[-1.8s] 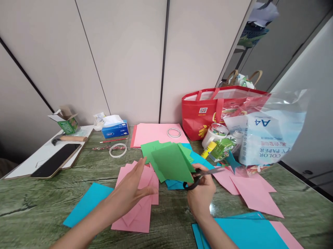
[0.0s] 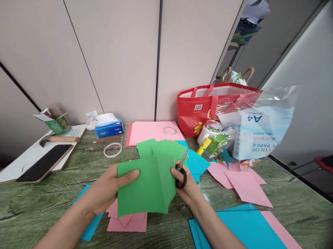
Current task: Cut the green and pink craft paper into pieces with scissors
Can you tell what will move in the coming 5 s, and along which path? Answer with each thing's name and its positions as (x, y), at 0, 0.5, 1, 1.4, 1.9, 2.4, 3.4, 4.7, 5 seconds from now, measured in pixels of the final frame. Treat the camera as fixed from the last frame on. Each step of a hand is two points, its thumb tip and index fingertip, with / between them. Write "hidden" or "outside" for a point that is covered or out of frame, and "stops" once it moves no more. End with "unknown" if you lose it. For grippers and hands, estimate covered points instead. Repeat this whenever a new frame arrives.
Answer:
black-handled scissors: (181, 171) (189, 166) (178, 168) (156, 185) (160, 186) (160, 188) (159, 188) stops
green craft paper sheet: (148, 184) (149, 167) (134, 147) (139, 147) (146, 156) stops
left hand: (139, 172)/(146, 166) (135, 163)/(139, 155) (126, 153)/(125, 146) (130, 158)/(129, 147) (137, 164)/(137, 153) stops
right hand: (172, 170)/(173, 165) (177, 163)/(184, 165) (168, 167)/(167, 161) (144, 197)/(146, 186) (149, 195)/(149, 184) (147, 195)/(149, 185) (148, 196)/(148, 184) (149, 195)/(149, 188) (148, 194)/(149, 189)

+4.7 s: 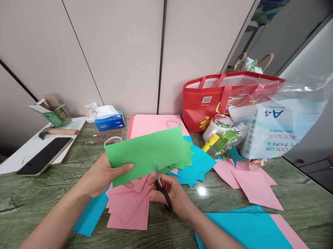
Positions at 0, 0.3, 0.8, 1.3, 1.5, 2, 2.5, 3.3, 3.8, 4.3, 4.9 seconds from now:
green craft paper sheet: (146, 154) (146, 154) (146, 154) (149, 158) (149, 158) (149, 158) (149, 158) (153, 163) (152, 162) (141, 165) (142, 168)
left hand: (137, 164)/(137, 150) (137, 164)/(136, 150) (137, 165)/(137, 149) (140, 168)/(139, 152) (140, 168)/(138, 150) (139, 168)/(138, 150) (140, 168)/(139, 151) (143, 172)/(142, 156) (142, 171)/(141, 152) (140, 169)/(142, 156) (141, 164)/(144, 153)
right hand: (149, 197)/(150, 187) (148, 196)/(150, 188) (148, 194)/(150, 190) (149, 196)/(153, 186) (148, 199)/(151, 186) (148, 194)/(150, 186) (149, 191)/(151, 189) (149, 193)/(156, 190) (148, 191)/(156, 190) (148, 191)/(155, 188) (148, 197)/(148, 188)

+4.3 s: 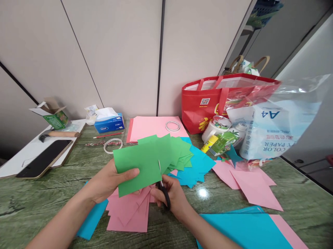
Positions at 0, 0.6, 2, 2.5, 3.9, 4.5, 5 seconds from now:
black-handled scissors: (163, 186) (164, 193) (165, 191) (165, 189) (165, 188) (164, 193) (169, 181)
green craft paper sheet: (142, 167) (142, 170) (143, 171) (143, 171) (142, 172) (140, 172) (153, 164)
left hand: (140, 170)/(142, 158) (141, 165)/(143, 155) (143, 166)/(144, 160) (143, 167)/(144, 161) (144, 167)/(145, 163) (140, 161)/(142, 155) (151, 183)/(160, 174)
right hand: (148, 192)/(155, 190) (148, 199)/(148, 190) (148, 190)/(149, 182) (149, 189)/(156, 190) (150, 189)/(158, 190) (149, 192)/(152, 188) (156, 182)/(157, 171)

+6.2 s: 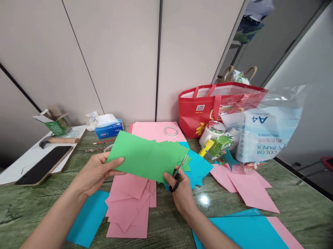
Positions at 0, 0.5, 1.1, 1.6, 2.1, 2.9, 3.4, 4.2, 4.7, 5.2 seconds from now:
black-handled scissors: (177, 175) (180, 174) (169, 180) (159, 192) (160, 191) stops
green craft paper sheet: (144, 158) (145, 164) (136, 148) (144, 155) (148, 158) (147, 158) (143, 161) stops
left hand: (126, 158)/(129, 153) (133, 173)/(135, 168) (129, 161)/(129, 158) (138, 167)/(137, 162) (139, 170)/(139, 162) (139, 171)/(138, 162) (139, 171)/(138, 162) (141, 171)/(140, 164) (141, 171)/(141, 163) (142, 174)/(141, 167)
right hand: (165, 173)/(168, 165) (168, 170)/(175, 165) (159, 178)/(161, 169) (148, 199)/(148, 187) (148, 198)/(149, 187) (148, 199)/(150, 188) (148, 197)/(150, 191) (151, 197)/(151, 189) stops

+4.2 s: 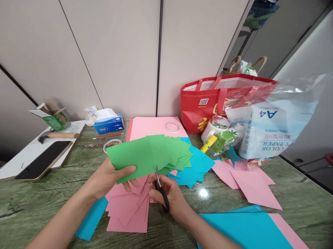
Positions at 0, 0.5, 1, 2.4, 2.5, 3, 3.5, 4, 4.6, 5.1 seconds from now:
black-handled scissors: (160, 187) (160, 186) (160, 186) (160, 184) (160, 185) (161, 184) (172, 174) (174, 176) (165, 186) (164, 185)
green craft paper sheet: (143, 157) (143, 157) (142, 158) (143, 157) (143, 157) (137, 159) (134, 158) (144, 164) stops
left hand: (139, 168)/(139, 160) (139, 168)/(139, 160) (141, 171)/(140, 163) (141, 171)/(141, 166) (141, 171)/(141, 167) (142, 171)/(141, 166) (140, 167)/(140, 164) (142, 169)/(144, 167) (140, 169)/(141, 174) (139, 169)/(141, 171)
right hand: (150, 194)/(150, 185) (149, 192)/(150, 187) (149, 194)/(151, 185) (149, 190)/(152, 186) (149, 191)/(152, 186) (148, 188)/(153, 184) (164, 169)/(164, 168) (162, 173)/(166, 169) (151, 187)/(152, 179) (150, 189)/(154, 181)

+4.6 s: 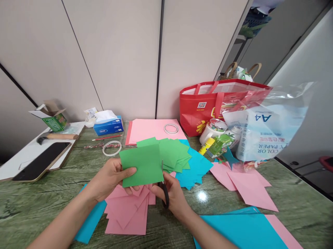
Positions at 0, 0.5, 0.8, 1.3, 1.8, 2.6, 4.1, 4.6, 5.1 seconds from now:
black-handled scissors: (164, 187) (164, 186) (163, 185) (165, 184) (179, 171) (170, 176) (171, 175) (167, 180) (167, 180)
green craft paper sheet: (142, 166) (141, 165) (142, 165) (142, 165) (160, 152) stops
pink craft paper sheet: hidden hidden hidden hidden (135, 179) (133, 171) (148, 166) (152, 172) (143, 163)
left hand: (140, 170)/(141, 175) (139, 171)/(141, 172) (140, 171)/(141, 174) (140, 170)/(141, 173) (138, 190)/(141, 166) (129, 164)/(129, 171) (141, 183)/(139, 149) (137, 188)/(143, 154) (132, 160)/(139, 154)
right hand: (150, 188)/(151, 181) (150, 190)/(153, 183) (150, 189)/(154, 184) (151, 184)/(156, 183) (171, 165)/(174, 164) (162, 170)/(163, 170) (156, 179)/(162, 171) (151, 186)/(157, 176) (152, 186)/(159, 180)

